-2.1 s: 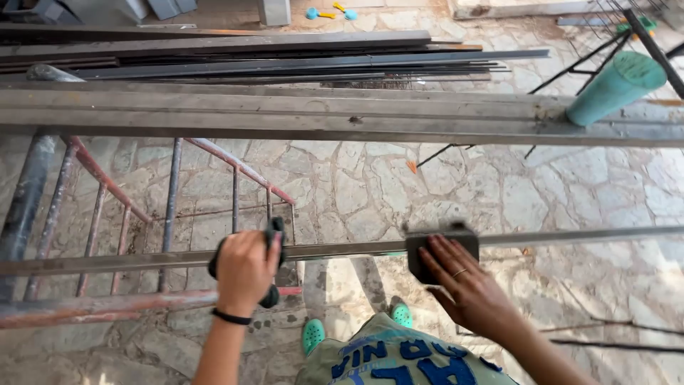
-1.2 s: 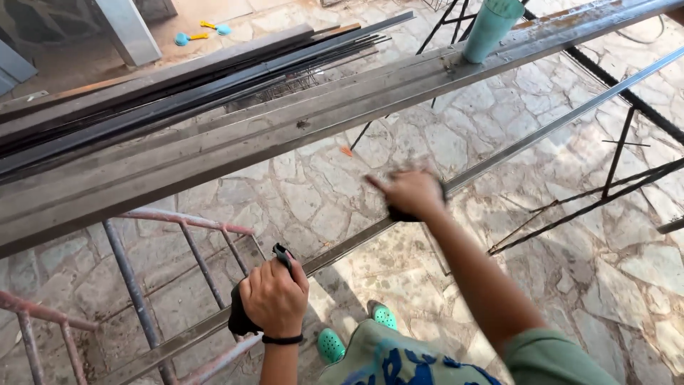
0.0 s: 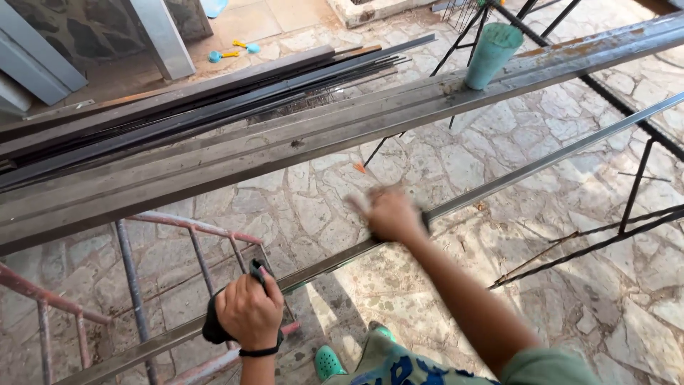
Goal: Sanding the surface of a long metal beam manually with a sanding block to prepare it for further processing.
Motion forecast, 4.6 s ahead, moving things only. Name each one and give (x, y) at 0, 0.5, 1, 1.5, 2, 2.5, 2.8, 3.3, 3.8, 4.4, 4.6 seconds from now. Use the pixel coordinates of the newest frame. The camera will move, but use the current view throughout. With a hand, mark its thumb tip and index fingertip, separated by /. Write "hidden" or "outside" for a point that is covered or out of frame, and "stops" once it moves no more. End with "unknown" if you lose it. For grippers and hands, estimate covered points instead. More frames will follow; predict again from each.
dark sandpaper sheet: (399, 221) (392, 246) (417, 221) (412, 236) (423, 226) (410, 239) (414, 223) (419, 242) (430, 220) (368, 253) (402, 232)
right hand: (343, 196)/(366, 208) (337, 236)/(359, 200) (374, 197)/(385, 186) (361, 238)/(384, 198) (394, 266)/(417, 212) (384, 292)/(400, 228) (381, 265)/(407, 203) (389, 292)/(407, 223) (397, 273)/(425, 211) (333, 297)/(354, 226) (371, 296)/(392, 224)

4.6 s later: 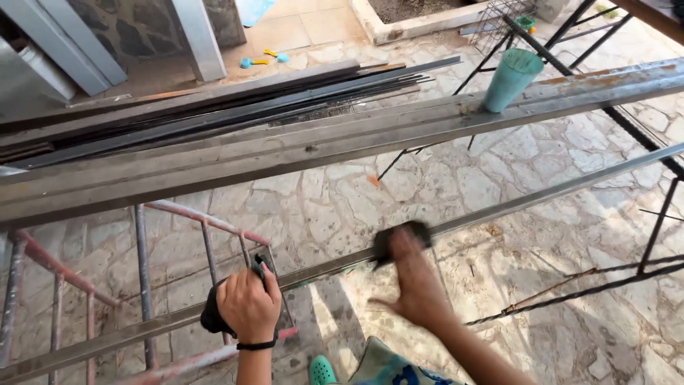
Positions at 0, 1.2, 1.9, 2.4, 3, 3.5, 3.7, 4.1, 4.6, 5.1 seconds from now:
dark sandpaper sheet: (402, 242) (337, 266) (367, 250) (378, 245) (374, 249) (312, 272) (423, 234) (426, 227) (445, 229) (396, 241)
right hand: (365, 302)/(393, 233) (305, 340)/(318, 260) (345, 297)/(359, 239) (363, 294)/(359, 267) (363, 302)/(364, 244) (264, 330)/(299, 255) (374, 252)/(417, 216) (382, 240)/(418, 210) (396, 238)/(438, 213) (381, 292)/(380, 254)

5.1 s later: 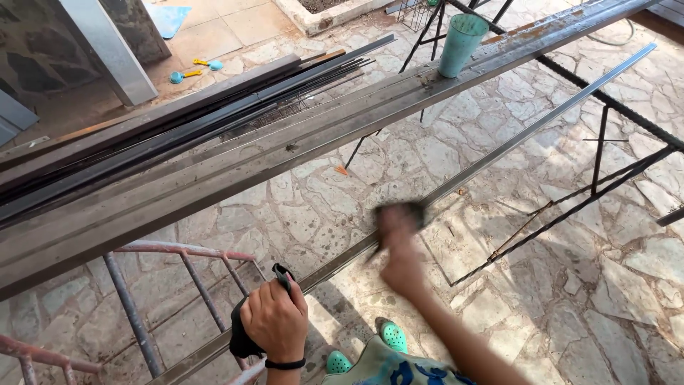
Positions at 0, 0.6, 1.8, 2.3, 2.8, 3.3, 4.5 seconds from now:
dark sandpaper sheet: (399, 220) (349, 253) (392, 225) (416, 210) (426, 203) (447, 193) (294, 306)
dark green rag: (262, 315) (266, 312) (275, 310) (276, 318) (270, 331) outside outside
left hand: (288, 276)/(282, 294) (286, 276)/(282, 295) (283, 277)/(283, 301) (283, 281)/(282, 303) (278, 291)/(273, 308) (138, 365)/outside (140, 369)/outside
right hand: (397, 272)/(386, 236) (321, 302)/(323, 239) (352, 246)/(364, 234) (371, 217)/(404, 225) (397, 215)/(379, 199) (400, 186)/(414, 183) (260, 379)/(278, 296)

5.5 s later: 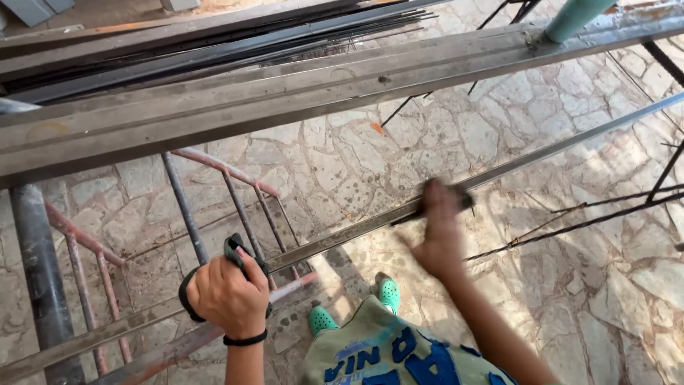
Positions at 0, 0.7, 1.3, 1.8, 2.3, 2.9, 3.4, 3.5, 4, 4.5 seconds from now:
dark sandpaper sheet: (438, 202) (448, 195) (446, 202) (480, 187) (466, 201) (468, 199) (507, 170) (480, 184) (530, 175) (499, 187)
left hand: (237, 250)/(235, 268) (232, 254)/(234, 280) (229, 257)/(231, 281) (222, 254)/(227, 284) (223, 249)/(224, 277) (250, 254)/(233, 258) (273, 253)/(244, 264) (337, 266)/(315, 269) (381, 317)/(364, 327) (380, 315)/(364, 330)
right hand: (391, 231)/(431, 180) (392, 241)/(425, 180) (394, 254)/(423, 184) (434, 238)/(461, 172) (429, 251)/(445, 179) (427, 248)/(445, 178) (458, 210)/(483, 151) (435, 231)/(462, 163) (495, 204)/(525, 150) (460, 229)/(477, 164)

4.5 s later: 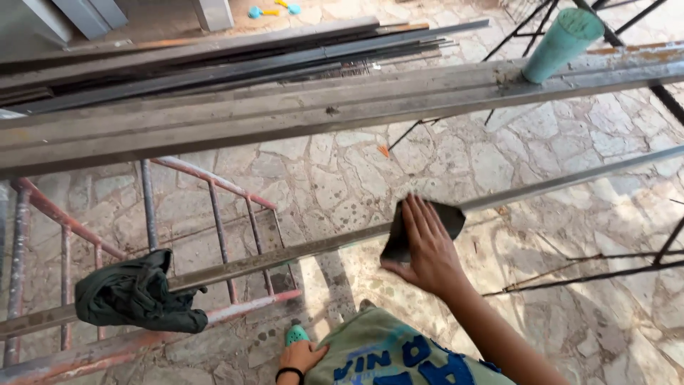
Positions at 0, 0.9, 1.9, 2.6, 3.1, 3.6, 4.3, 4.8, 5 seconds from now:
dark sandpaper sheet: (422, 228) (409, 216) (372, 230) (410, 215) (363, 222) (380, 231) (382, 226) (289, 256) (367, 234)
dark green rag: (137, 293) (137, 293) (241, 264) (243, 263) (244, 263) (242, 264) (242, 263) (208, 279) (202, 277)
left hand: (331, 343)/(310, 356) (279, 319)/(287, 303) (265, 237)/(263, 250) (261, 236)/(261, 247) (260, 236)/(259, 247) (261, 238)/(258, 245) (266, 241)/(260, 245) (194, 256)/(200, 261) (194, 257)/(201, 261)
right hand: (377, 267)/(402, 201) (375, 224)/(379, 195) (349, 277)/(367, 226) (377, 210)/(406, 178) (318, 239)/(356, 193) (352, 254)/(368, 223) (377, 278)/(380, 219) (275, 290)/(273, 236) (363, 287)/(362, 238)

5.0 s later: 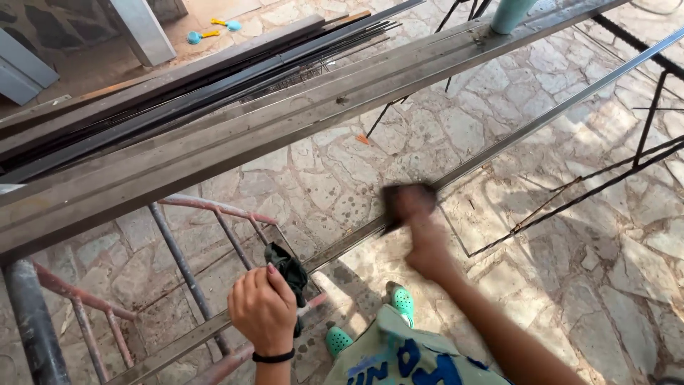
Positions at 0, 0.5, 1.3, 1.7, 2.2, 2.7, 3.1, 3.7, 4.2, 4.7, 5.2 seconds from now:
dark sandpaper sheet: (409, 204) (393, 204) (368, 228) (422, 195) (390, 211) (382, 226) (412, 196) (425, 191) (414, 210) (417, 200) (417, 200)
dark green rag: (280, 284) (281, 287) (281, 288) (285, 288) (284, 285) (287, 281) (290, 282) (288, 284) (289, 286) (471, 260) (548, 205)
left hand: (269, 267)/(269, 272) (270, 269)/(269, 273) (269, 272)/(269, 274) (269, 273)/(269, 275) (267, 272)/(268, 273) (266, 271)/(265, 272) (262, 273)/(263, 278) (261, 272)/(263, 276) (260, 272)/(264, 280) (562, 237)/(547, 212) (489, 210)/(472, 181)
right hand: (420, 253)/(406, 209) (351, 235)/(373, 186) (342, 287)/(350, 218) (431, 235)/(409, 182) (363, 257)/(364, 193) (379, 295)/(359, 223) (401, 265)/(395, 194) (418, 263)/(406, 192) (394, 261)/(383, 187) (468, 189)/(413, 202) (592, 153)/(568, 181)

